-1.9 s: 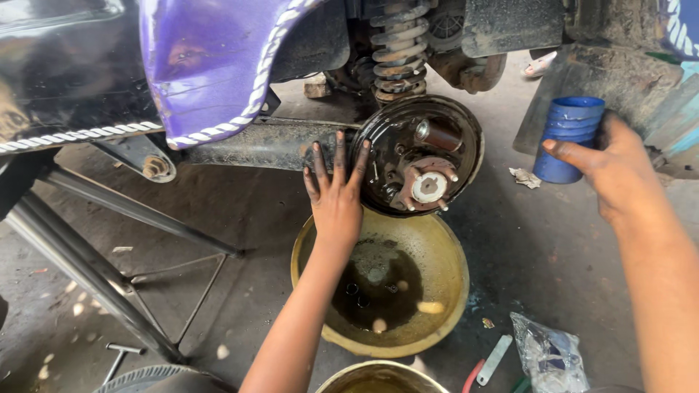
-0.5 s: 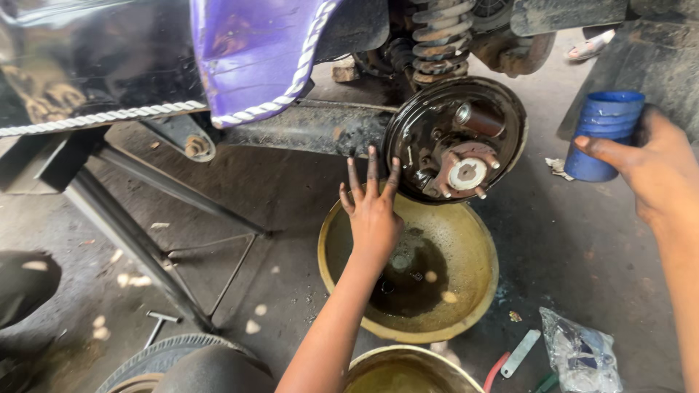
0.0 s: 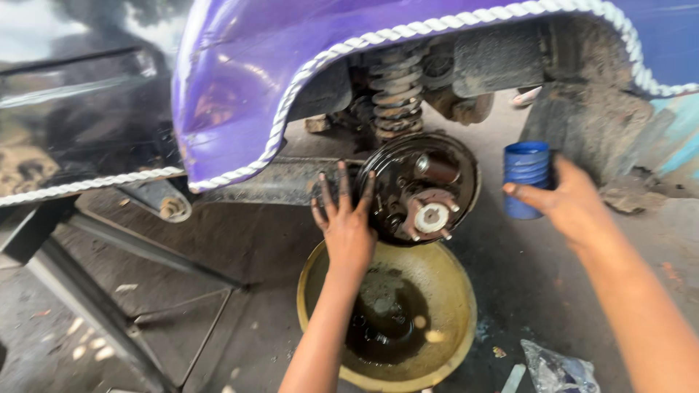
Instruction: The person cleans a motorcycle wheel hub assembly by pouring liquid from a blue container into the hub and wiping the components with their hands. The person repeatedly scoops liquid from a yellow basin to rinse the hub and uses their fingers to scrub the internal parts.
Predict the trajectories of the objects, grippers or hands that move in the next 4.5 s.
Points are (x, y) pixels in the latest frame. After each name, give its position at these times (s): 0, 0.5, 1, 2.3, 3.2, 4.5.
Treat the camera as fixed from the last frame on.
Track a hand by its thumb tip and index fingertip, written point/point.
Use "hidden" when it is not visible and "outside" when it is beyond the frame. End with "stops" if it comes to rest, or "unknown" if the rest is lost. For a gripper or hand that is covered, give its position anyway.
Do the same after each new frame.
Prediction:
blue ribbed plastic cup: (526, 180) (533, 169) (567, 165) (578, 174) (543, 181) (544, 189)
left hand: (360, 224)/(372, 174) (361, 211)/(372, 165) (373, 234)/(384, 186) (446, 270)/(442, 216) (378, 258)/(372, 196) (398, 263)/(384, 200)
right hand: (510, 190)/(528, 164) (517, 179)/(531, 155) (551, 175)/(566, 147) (558, 184)/(576, 153) (525, 194)/(544, 167) (526, 203)/(546, 173)

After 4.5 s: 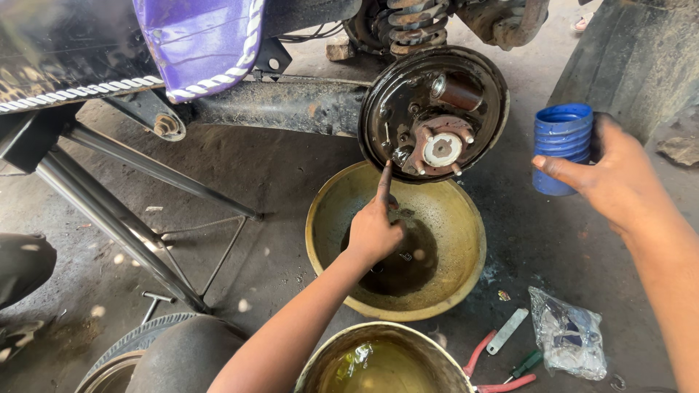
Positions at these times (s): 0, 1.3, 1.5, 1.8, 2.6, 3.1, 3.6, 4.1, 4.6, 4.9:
blue ribbed plastic cup: (561, 150) (571, 162) (559, 161) (540, 157) (467, 185) (495, 179) (518, 176) (521, 156) (533, 167) (536, 167)
left hand: (397, 226)/(384, 160) (415, 225)/(399, 168) (418, 230)/(418, 172) (407, 226)/(424, 181) (373, 210)/(402, 174) (382, 223)/(406, 177) (380, 217)/(391, 163) (426, 227)/(439, 169) (317, 145)/(351, 133) (365, 217)/(385, 170)
right hand: (538, 165)/(567, 133) (550, 176)/(574, 141) (539, 177)/(562, 140) (520, 174)/(542, 136) (450, 194)/(470, 172) (479, 185)/(512, 154) (502, 182)/(530, 163) (504, 161)/(531, 139) (515, 174)/(545, 153) (520, 172)/(544, 151)

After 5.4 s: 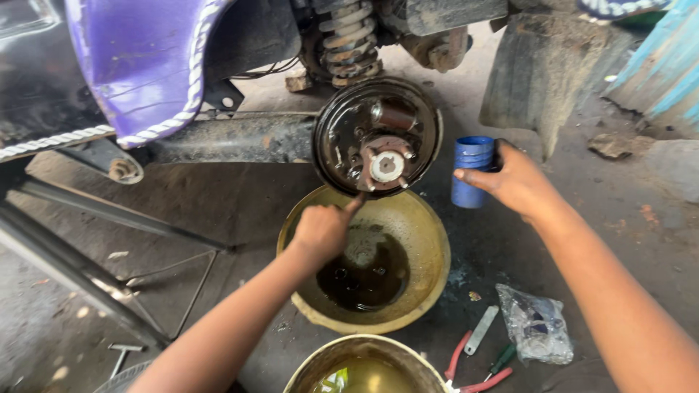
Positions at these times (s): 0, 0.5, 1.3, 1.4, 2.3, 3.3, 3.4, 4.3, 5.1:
blue ribbed plastic cup: (472, 171) (473, 168) (472, 167) (471, 168) (479, 142) (512, 168) (516, 170) (426, 105) (473, 135)
left hand: (343, 235)/(361, 193) (337, 234)/(354, 185) (326, 218)/(352, 190) (296, 196)/(329, 174) (446, 213)/(412, 164) (291, 183)/(322, 161) (284, 158)/(321, 137) (355, 105)/(343, 97) (364, 110)/(332, 98)
right hand: (460, 175)/(474, 156) (458, 173)/(477, 153) (456, 173)/(477, 150) (456, 173)/(480, 151) (464, 148)/(481, 120) (497, 173)/(513, 152) (501, 176)/(519, 156) (408, 112)/(432, 80) (461, 158)/(471, 117)

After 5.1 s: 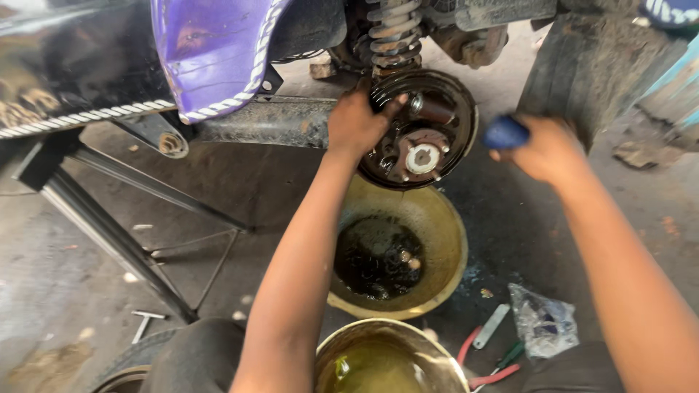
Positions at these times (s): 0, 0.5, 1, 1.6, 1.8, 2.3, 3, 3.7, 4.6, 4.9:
blue ribbed plastic cup: (507, 134) (480, 120) (378, 351) (380, 391) outside (439, 297) (500, 105) (497, 102) (494, 154) (502, 152)
left hand: (402, 103)/(369, 88) (371, 114)/(368, 96) (393, 88)/(373, 86) (386, 90)/(371, 89) (383, 95)/(372, 84) (380, 107)/(368, 81) (438, 82)/(448, 69) (424, 84)/(426, 80) (426, 89)/(422, 85) (426, 96)/(447, 69)
right hand: (493, 157)/(507, 116) (456, 128)/(482, 95) (391, 380)/(372, 338) outside/(378, 379) outside/(352, 378) (440, 325)/(416, 282) (496, 101)/(501, 73) (483, 96)/(502, 68) (495, 165)/(489, 134) (511, 156)/(507, 126)

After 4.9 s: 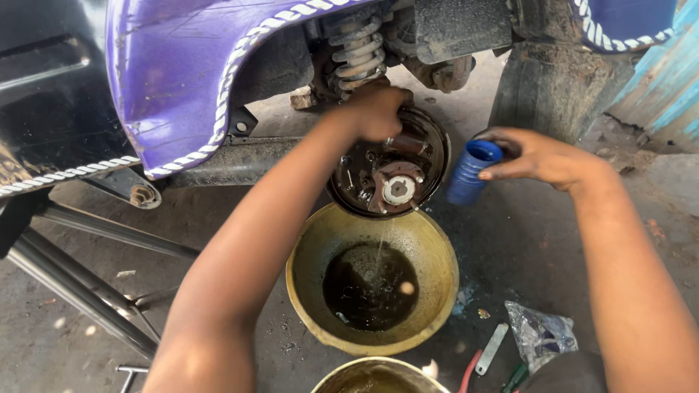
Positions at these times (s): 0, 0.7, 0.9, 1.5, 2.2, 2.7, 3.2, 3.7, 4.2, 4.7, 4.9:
blue ribbed plastic cup: (473, 172) (497, 161) (453, 159) (490, 180) (484, 137) (498, 129) (508, 134) (508, 136) (516, 132) stops
left hand: (390, 125)/(409, 96) (328, 173)/(334, 148) (384, 157)/(390, 101) (383, 160)/(372, 103) (375, 147)/(364, 96) (352, 154)/(355, 109) (361, 170)/(355, 95) (358, 177)/(356, 96) (365, 165)/(359, 101) (350, 162)/(350, 111) (357, 164)/(340, 117)
right hand: (482, 176)/(476, 145) (470, 158)/(469, 141) (427, 148)/(438, 136) (454, 166)/(470, 146) (477, 123)/(482, 103) (498, 121)/(503, 100) (502, 126)/(511, 106) (500, 126)/(516, 102) (513, 121)/(525, 97) stops

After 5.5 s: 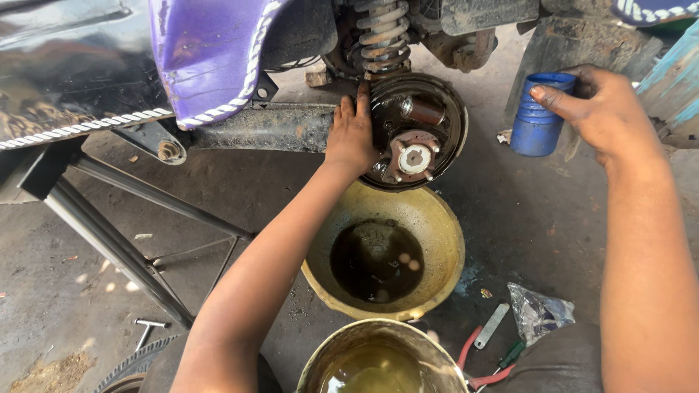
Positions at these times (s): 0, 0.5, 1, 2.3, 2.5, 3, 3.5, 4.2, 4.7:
blue ribbed plastic cup: (541, 115) (540, 112) (506, 163) (393, 245) (395, 244) (403, 247) (400, 262) (391, 264) (389, 268)
left hand: (380, 156)/(359, 86) (384, 135)/(352, 90) (343, 185)/(342, 177) (382, 159)/(375, 151) (371, 157)/(365, 151) (376, 157)/(370, 153) (380, 158)/(371, 161) (375, 159)/(355, 153) (378, 159)/(345, 149)
right hand: (536, 96)/(557, 77) (536, 92)/(555, 76) (503, 158)/(493, 132) (385, 225)/(393, 221) (388, 225)/(393, 220) (394, 229)/(402, 223) (389, 246)/(396, 241) (378, 250)/(386, 240) (374, 256)/(382, 247)

